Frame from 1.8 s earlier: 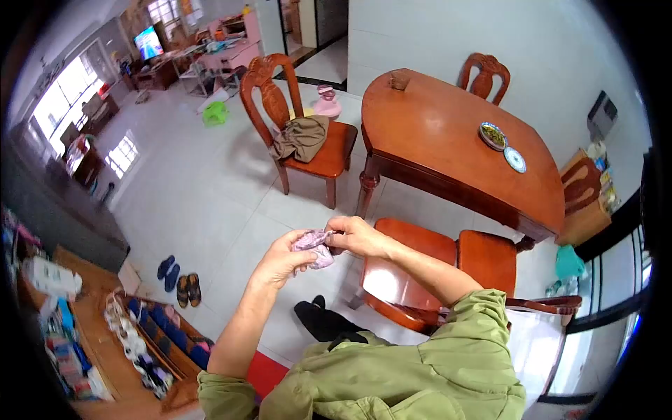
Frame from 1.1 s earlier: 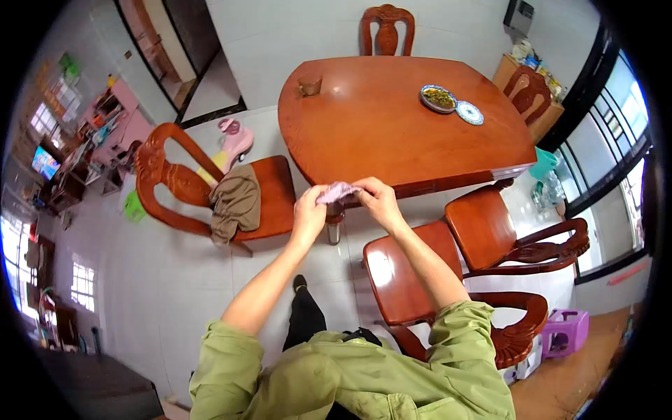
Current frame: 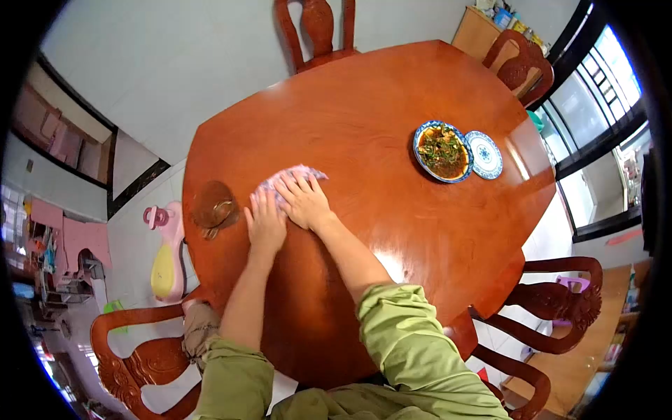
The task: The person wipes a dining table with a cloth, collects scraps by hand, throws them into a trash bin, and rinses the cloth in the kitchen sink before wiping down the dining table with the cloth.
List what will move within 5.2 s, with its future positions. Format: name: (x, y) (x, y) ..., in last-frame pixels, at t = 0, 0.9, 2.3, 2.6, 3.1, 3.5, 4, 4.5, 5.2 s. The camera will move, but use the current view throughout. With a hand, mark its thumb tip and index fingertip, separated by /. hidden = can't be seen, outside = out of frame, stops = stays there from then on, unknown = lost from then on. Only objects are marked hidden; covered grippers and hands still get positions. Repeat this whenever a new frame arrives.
pink-purple cloth: (289, 181) (334, 329) (433, 291) (472, 200) (339, 318) (268, 340) (280, 359) outside (53, 330)
left hand: (283, 214)/(269, 192) (318, 350)/(323, 330) (410, 302)/(421, 283) (458, 213)/(462, 196) (328, 343)/(330, 324) (262, 360)/(257, 343) (278, 375)/(276, 363) outside/(113, 419) (54, 335)/(50, 323)
right hand: (282, 205)/(280, 183) (320, 352)/(330, 328) (408, 312)/(417, 290) (460, 218)/(465, 202) (337, 340)/(341, 319) (265, 363)/(263, 340) (288, 375)/(281, 362) (125, 419)/(118, 411) (53, 330)/(52, 324)

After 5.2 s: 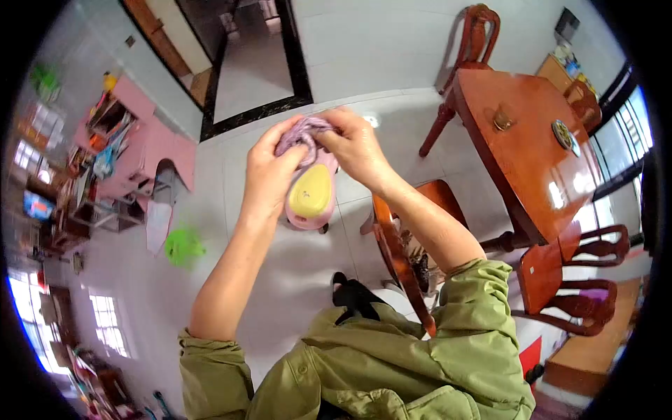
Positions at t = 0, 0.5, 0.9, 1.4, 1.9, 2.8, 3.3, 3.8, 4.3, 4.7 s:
pink-purple cloth: (302, 136) (291, 88) (367, 78) (425, 69) (449, 58) (508, 108) (509, 109) (509, 131) (515, 161) (479, 83)
amber glass mug: (503, 118) (503, 118) (503, 118) (503, 118) (503, 118) (542, 134) stops
left hand: (306, 145)/(302, 120) (288, 88)/(298, 80) (366, 78)/(373, 77) (423, 69)/(430, 71) (447, 53)/(452, 57) (497, 106)/(507, 108) (500, 100)/(506, 104) (497, 121)/(509, 127) (503, 146)/(513, 155) (470, 71)/(480, 78)
right hand: (315, 132)/(311, 124) (303, 86)/(305, 83) (376, 77)/(379, 78) (430, 71)/(431, 73) (508, 119)/(518, 129) (543, 137)/(544, 147) (511, 115)/(511, 118) (500, 124)/(507, 130) (505, 149)/(512, 160) (468, 71)/(477, 79)

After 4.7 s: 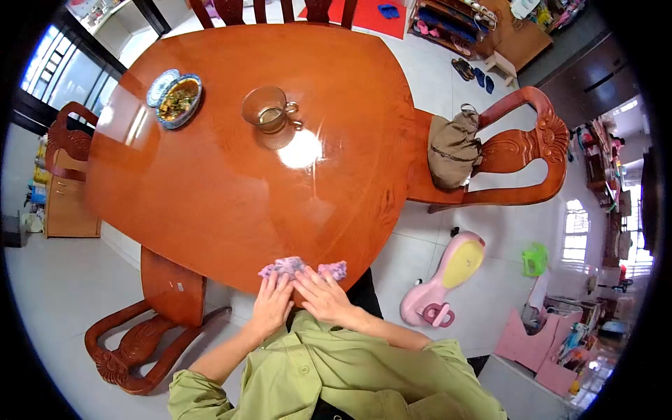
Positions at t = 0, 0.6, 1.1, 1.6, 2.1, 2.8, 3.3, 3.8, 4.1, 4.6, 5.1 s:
pink-purple cloth: (300, 270) (314, 143) (241, 187) (162, 162) (200, 220) (160, 164) (171, 140) (207, 79) (191, 85) (177, 103) (173, 118)
blue patterned bowl of food: (180, 101) (180, 101) (180, 101) (180, 101) (180, 101) (180, 101) (180, 101) (182, 100) (171, 110) (160, 135) (146, 106)
left hand: (294, 301)/(293, 278) (318, 165)/(315, 140) (241, 213)/(237, 189) (163, 180)/(160, 162) (200, 249)/(194, 226) (162, 182)/(158, 165) (166, 153)/(170, 138) (157, 101)/(165, 101) (150, 113)/(156, 111) (141, 143)/(146, 138) (129, 119)/(133, 115)
right hand: (306, 302)/(301, 278) (323, 168)/(318, 149) (249, 217)/(243, 194) (165, 182)/(164, 166) (209, 247)/(202, 233) (164, 186)/(162, 168) (170, 159)/(174, 142) (203, 81)/(214, 78) (188, 87)/(196, 85) (175, 103)/(179, 104) (173, 126)/(179, 115)

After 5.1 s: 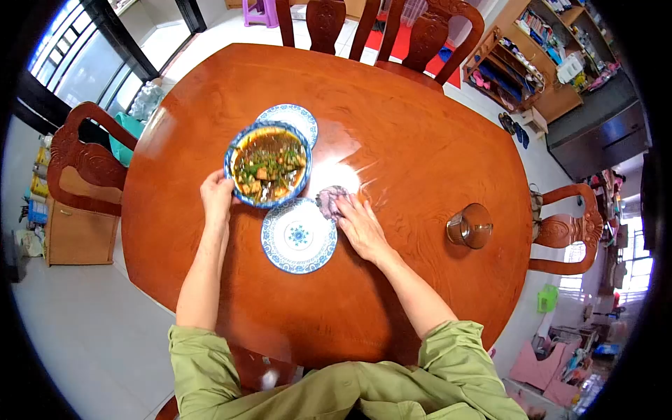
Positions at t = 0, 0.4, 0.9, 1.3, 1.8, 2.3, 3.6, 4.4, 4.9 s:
pink-purple cloth: (333, 203) (356, 144) (332, 206) (311, 254) (327, 253) (391, 260) (386, 282) (351, 193) (337, 111)
blue patterned bowl of food: (268, 164) (282, 125) stops
blue and white plate: (298, 235) (298, 235) (305, 246) (323, 258) (346, 277) (378, 300) (259, 264) stops
blue and white plate: (290, 121) (290, 121) (290, 121) (290, 121) (290, 121) (290, 121) (290, 121) (290, 121) (286, 160)
left hand: (232, 179)/(234, 170) (253, 141)/(255, 137) (272, 233)/(264, 228) (287, 255)/(298, 251) (314, 277)/(321, 266) (352, 298)/(352, 288) (391, 321)/(393, 298) (338, 194)/(334, 178) (249, 115)/(245, 111)
right hand: (341, 218)/(340, 198) (356, 153)/(364, 135) (343, 221)/(338, 212) (328, 260)/(323, 258) (341, 273)/(327, 262) (401, 284)/(384, 273) (397, 304)/(398, 284) (363, 203)/(360, 180) (328, 130)/(324, 107)

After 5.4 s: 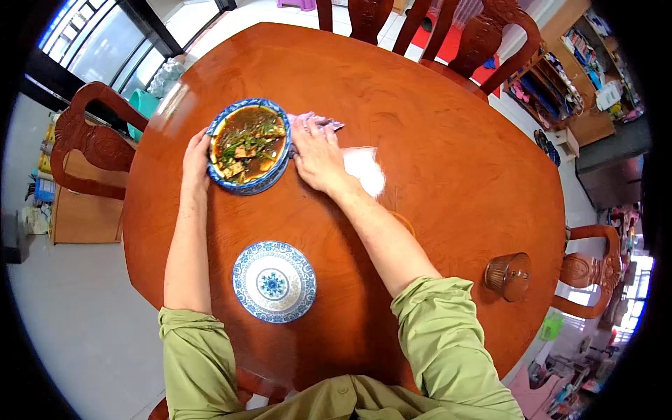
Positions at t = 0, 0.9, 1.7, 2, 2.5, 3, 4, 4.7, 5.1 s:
pink-purple cloth: (313, 125) (354, 145) (417, 170) (418, 261) (487, 333) (443, 343) (542, 255) (509, 368) (539, 305)
blue patterned bowl of food: (248, 145) (256, 205) (266, 217) stops
left hand: (208, 134)/(212, 127) (206, 179)/(219, 176) (202, 202)/(206, 194) (400, 306)/(411, 280) (464, 356)/(482, 343) (422, 366)/(439, 356) (526, 266)/(535, 253) (495, 386)/(506, 376) (529, 324)/(519, 310)
right hand: (299, 153)/(296, 123) (345, 172)/(341, 147) (397, 196)/(399, 174) (399, 285)/(401, 260) (464, 355)/(473, 338) (428, 368)/(430, 353) (533, 274)/(532, 262) (497, 385)/(500, 377) (533, 319)/(537, 306)

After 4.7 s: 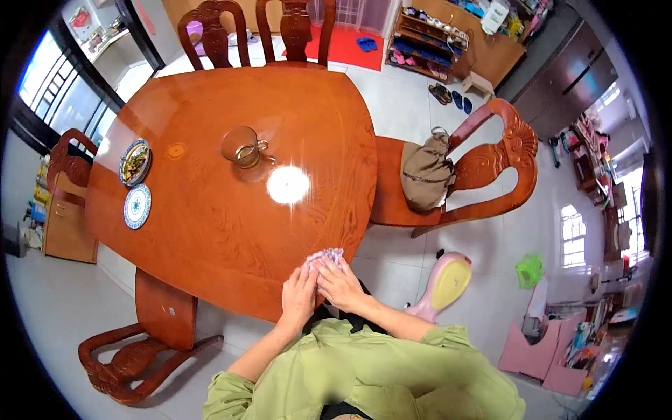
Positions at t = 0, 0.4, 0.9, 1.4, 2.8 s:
pink-purple cloth: (324, 260) (332, 180) (284, 120) (276, 115) (273, 103)
amber glass mug: (243, 147) (243, 147) (238, 142) (198, 157) (186, 152)
left hand: (312, 285)/(314, 266) (304, 193)/(286, 182) (260, 134)/(260, 136) (212, 145)/(218, 146) (276, 117)/(266, 107)
right hand: (321, 287)/(318, 275) (334, 197)/(327, 180) (288, 136)/(279, 124) (279, 126)/(270, 114) (282, 115)/(273, 107)

